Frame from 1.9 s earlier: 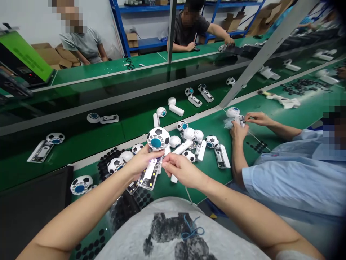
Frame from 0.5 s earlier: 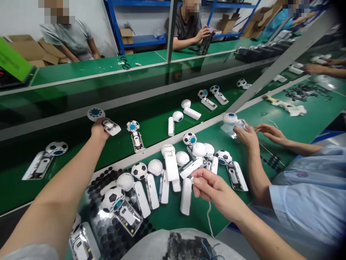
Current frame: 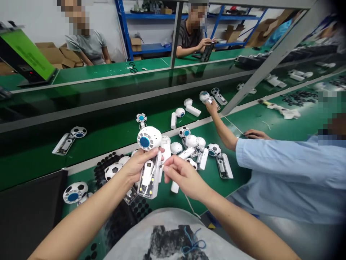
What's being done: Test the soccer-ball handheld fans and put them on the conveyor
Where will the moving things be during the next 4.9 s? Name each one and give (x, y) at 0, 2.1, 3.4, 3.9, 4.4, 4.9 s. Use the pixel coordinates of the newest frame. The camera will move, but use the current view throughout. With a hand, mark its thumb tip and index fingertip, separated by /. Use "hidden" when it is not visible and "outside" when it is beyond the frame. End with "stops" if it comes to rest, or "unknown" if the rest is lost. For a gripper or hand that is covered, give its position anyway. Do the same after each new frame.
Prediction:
white charging cable: (189, 202) (191, 186) (197, 213) (189, 205) (195, 207) hidden
soccer-ball handheld fan: (149, 160) (140, 131) stops
soccer-ball handheld fan: (70, 140) hidden (164, 179) (155, 171) (99, 130) (120, 128)
right hand: (164, 167)/(165, 169) (178, 160)/(177, 165) (166, 181)/(168, 185) (158, 178)/(160, 183) (171, 181)/(172, 181) (152, 180)/(154, 173)

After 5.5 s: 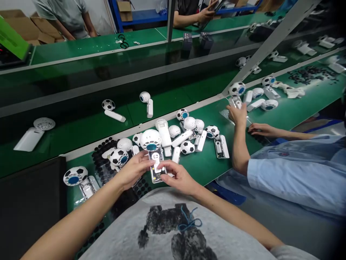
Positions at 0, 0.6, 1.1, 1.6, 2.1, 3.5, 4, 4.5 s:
white charging cable: hidden hidden hidden hidden hidden (189, 186) (184, 169) (181, 158)
soccer-ball handheld fan: (155, 155) (154, 162) (155, 164) (155, 166) (153, 166) (151, 159) (122, 105) (162, 96)
soccer-ball handheld fan: (34, 135) (34, 135) (34, 135) (34, 135) (34, 135) (34, 135) (34, 135) (97, 106)
left hand: (157, 161)/(157, 154) (157, 170)/(156, 154) (157, 173)/(156, 155) (158, 175)/(158, 157) (155, 174)/(155, 155) (160, 155)/(160, 149) (129, 105)/(129, 107) (106, 109)/(98, 106)
right hand: (162, 177)/(157, 170) (163, 189)/(157, 180) (164, 193)/(157, 181) (163, 194)/(155, 183) (163, 195)/(155, 184) (160, 162)/(163, 162) (171, 145)/(168, 145) (170, 138)/(169, 140)

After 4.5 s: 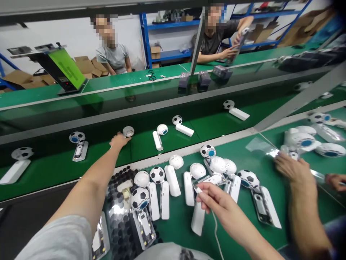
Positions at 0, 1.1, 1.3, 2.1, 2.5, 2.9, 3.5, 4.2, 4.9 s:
white charging cable: (216, 227) outside outside (185, 238) outside outside (220, 235) outside outside
soccer-ball handheld fan: (124, 136) hidden outside outside (181, 257) (139, 150) (185, 140) stops
soccer-ball handheld fan: (79, 146) (79, 146) (79, 146) (79, 146) (79, 146) (79, 146) (103, 170) (177, 247) outside
left hand: (130, 135)/(124, 132) (173, 183)/(194, 197) (179, 197)/(192, 204) (175, 206)/(181, 205) (183, 210)/(181, 207) (149, 139)/(146, 140) unknown
right hand: (200, 192)/(196, 189) outside/(182, 259) outside (184, 240)/(185, 244) (180, 229)/(182, 236) (202, 205)/(202, 213) (202, 193)/(202, 202) (187, 216)/(186, 219) (189, 232)/(192, 240)

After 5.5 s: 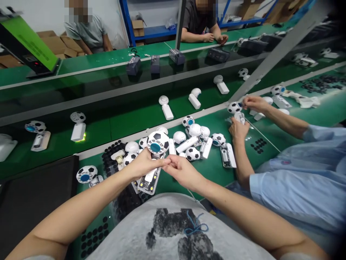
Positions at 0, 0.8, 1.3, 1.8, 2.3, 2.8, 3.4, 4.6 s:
white charging cable: (192, 194) (187, 170) (186, 173) (194, 183) (197, 189) (197, 190) (188, 190) (183, 158)
soccer-ball handheld fan: (153, 160) (131, 113) stops
soccer-ball handheld fan: (78, 127) (87, 120) (109, 113) (147, 132) (162, 145) (164, 149) (156, 154) (158, 108)
soccer-ball handheld fan: (39, 136) (39, 136) (39, 136) (39, 136) (39, 136) (39, 136) (39, 136) (98, 119)
left hand: (170, 158)/(167, 151) (107, 120)/(94, 118) (111, 117)/(119, 117) (150, 143)/(154, 131) (157, 153)/(160, 139) (157, 143)/(163, 146) (160, 150)/(162, 149) (106, 118)/(100, 118)
right hand: (163, 166)/(168, 170) (175, 148)/(177, 156) (173, 148)/(173, 153) (179, 152)/(177, 155) (177, 154)/(174, 155) (168, 158)/(169, 161) (165, 162)/(167, 166) (172, 142)/(172, 149)

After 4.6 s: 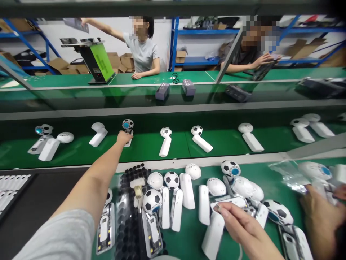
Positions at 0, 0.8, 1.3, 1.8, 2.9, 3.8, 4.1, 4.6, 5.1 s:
white charging cable: (240, 249) outside outside outside outside outside outside outside outside
soccer-ball handheld fan: (128, 132) (214, 229) (220, 254) (215, 246) (208, 153) stops
soccer-ball handheld fan: (98, 134) (98, 134) (98, 134) (98, 134) (133, 132) (195, 220) (210, 254) (207, 251) (148, 152)
left hand: (135, 133)/(130, 131) (217, 207)/(212, 197) (226, 233)/(221, 214) (225, 235)/(217, 218) (138, 129)/(137, 130) (201, 197)/(195, 190) (216, 219)/(208, 209) (218, 230)/(211, 211) (159, 148)/(156, 147)
right hand: (219, 207)/(214, 212) (222, 237)/(218, 239) (217, 247)/(219, 257) (210, 243)/(211, 255) (226, 210)/(223, 221) (210, 240)/(208, 246) (209, 245)/(207, 251) (207, 249)/outside (236, 236)/(237, 248)

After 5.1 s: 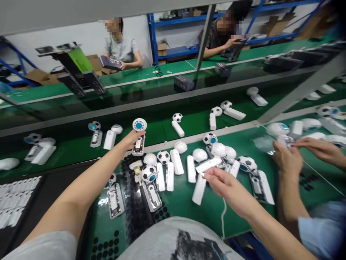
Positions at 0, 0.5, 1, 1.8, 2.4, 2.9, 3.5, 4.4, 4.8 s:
white charging cable: (224, 211) (212, 194) (214, 198) (222, 233) (220, 236) (222, 241) (220, 237) (219, 199) (217, 192)
soccer-ball handheld fan: (139, 136) (185, 120) stops
soccer-ball handheld fan: (111, 137) (119, 132) (131, 128) (176, 175) (172, 177) (171, 176) (172, 178) (153, 128) (154, 128)
soccer-ball handheld fan: (96, 134) (96, 134) (96, 134) (96, 134) (96, 134) (96, 134) (96, 134) (96, 134) (143, 121)
left hand: (147, 133)/(145, 133) (129, 129)/(120, 123) (133, 126)/(137, 127) (176, 153)/(185, 165) (174, 161)/(183, 167) (168, 161)/(181, 167) (182, 165)/(183, 170) (158, 124)/(153, 125) (147, 124)/(142, 122)
right hand: (203, 173)/(205, 181) (197, 166)/(199, 177) (197, 168)/(198, 176) (185, 182)/(185, 188) (183, 187)/(185, 195) (184, 187)/(186, 195) (181, 188)/(184, 195) (199, 169)/(202, 178) (201, 164)/(204, 174)

